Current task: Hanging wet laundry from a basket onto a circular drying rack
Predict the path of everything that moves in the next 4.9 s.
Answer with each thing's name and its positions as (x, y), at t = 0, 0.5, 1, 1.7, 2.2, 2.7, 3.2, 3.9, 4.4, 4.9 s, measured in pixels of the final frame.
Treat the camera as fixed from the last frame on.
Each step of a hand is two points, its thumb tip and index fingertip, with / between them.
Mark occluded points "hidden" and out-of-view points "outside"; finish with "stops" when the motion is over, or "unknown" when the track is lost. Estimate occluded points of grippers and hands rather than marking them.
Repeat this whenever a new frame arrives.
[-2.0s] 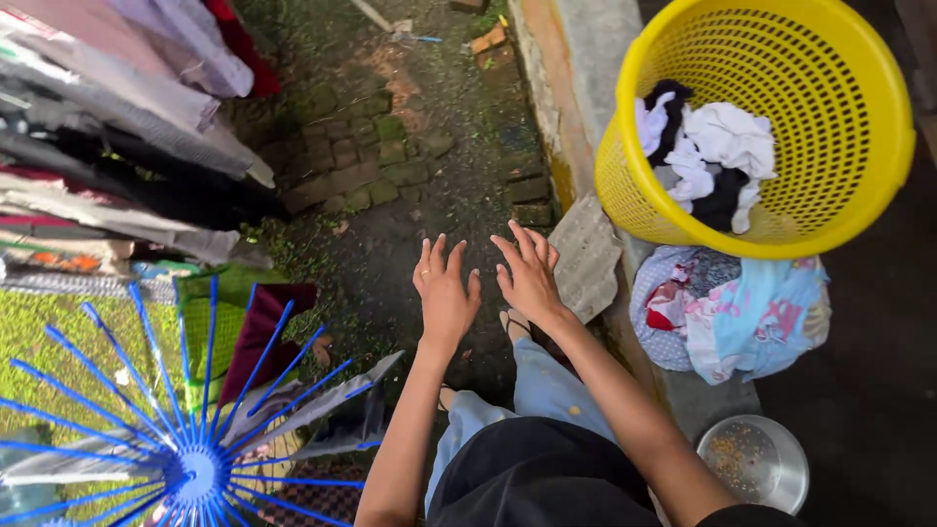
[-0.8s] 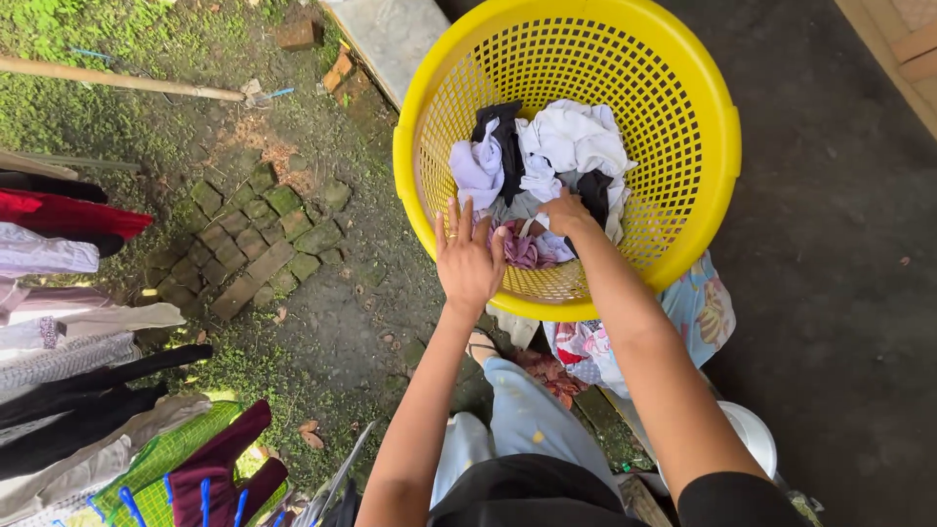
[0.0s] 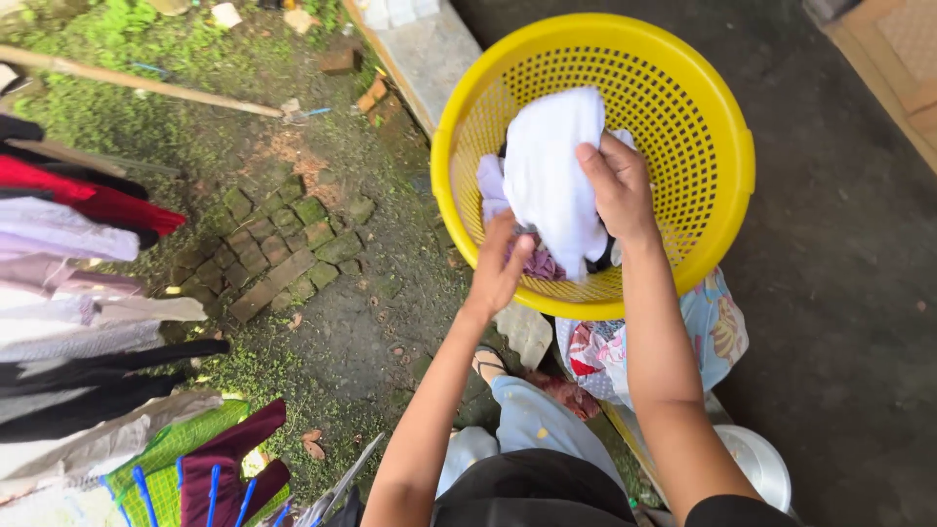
small white underwear: (555, 168) (367, 296) (291, 381) (211, 370) (308, 370) (304, 429) (302, 446) (309, 486) (272, 526) outside
left hand: (530, 237)/(530, 216) (322, 314)/(329, 326) (226, 427)/(180, 406) (80, 449)/(107, 428) (250, 416)/(261, 409) (221, 469)/(233, 454) (263, 487)/(273, 476) (272, 515)/(279, 506) outside outside
right hand: (582, 147)/(580, 170) (379, 350)/(389, 310) (328, 320)/(321, 304) (209, 318)/(166, 318) (336, 343)/(316, 356) (275, 409)/(256, 391) (285, 437)/(267, 429) (297, 492)/(283, 487) (271, 523)/(261, 512) outside

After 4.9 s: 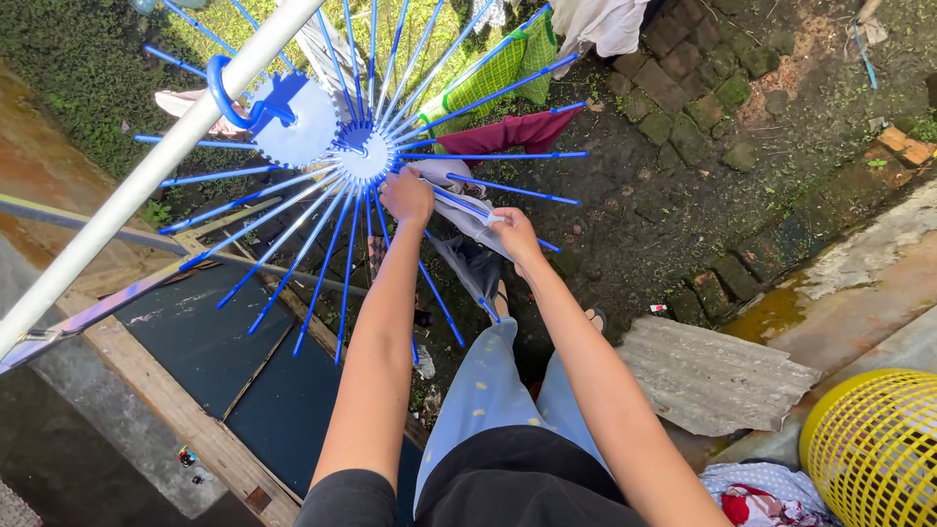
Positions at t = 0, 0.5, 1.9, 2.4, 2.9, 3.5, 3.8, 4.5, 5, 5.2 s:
small white underwear: (464, 209) (479, 231) (424, 195) stops
small white underwear: outside outside outside outside outside outside (900, 388) (695, 322) (747, 307) (756, 323)
left hand: (416, 180)/(413, 177) (455, 187)/(450, 177) outside outside outside outside outside (724, 255)/(717, 232) (703, 251)/(698, 230) (694, 266)/(694, 254)
right hand: (488, 224)/(492, 210) (533, 240)/(528, 225) outside outside outside outside (923, 392)/outside (775, 324)/(768, 305) (866, 342)/(891, 303) (867, 335)/(912, 312)

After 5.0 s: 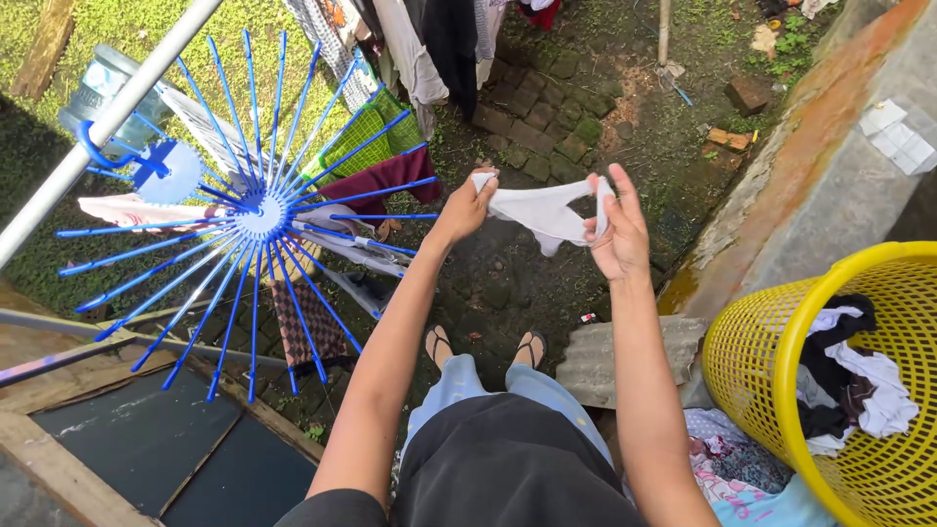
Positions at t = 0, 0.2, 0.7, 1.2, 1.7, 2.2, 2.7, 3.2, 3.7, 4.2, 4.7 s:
small white underwear: (545, 212) (559, 225) (492, 249) (417, 251) (391, 237) (381, 244) (392, 251) (410, 243) (399, 247) stops
left hand: (498, 179)/(500, 171) (498, 193)/(504, 190) (468, 234)/(455, 226) (382, 238)/(398, 227) (359, 246)/(370, 234) (372, 252)/(376, 245) (372, 245)/(373, 240) (383, 248)/(388, 240) (398, 244)/(389, 215) (476, 258)/(459, 222) (561, 225)/(550, 182)
right hand: (607, 198)/(614, 168) (620, 201)/(638, 174) (520, 246)/(526, 228) (442, 253)/(446, 237) (424, 257)/(425, 238) (387, 255)/(389, 239) (415, 264)/(418, 254) (443, 262)/(443, 258) (461, 253)/(468, 235) (534, 259)/(545, 234) (631, 256)/(654, 231)

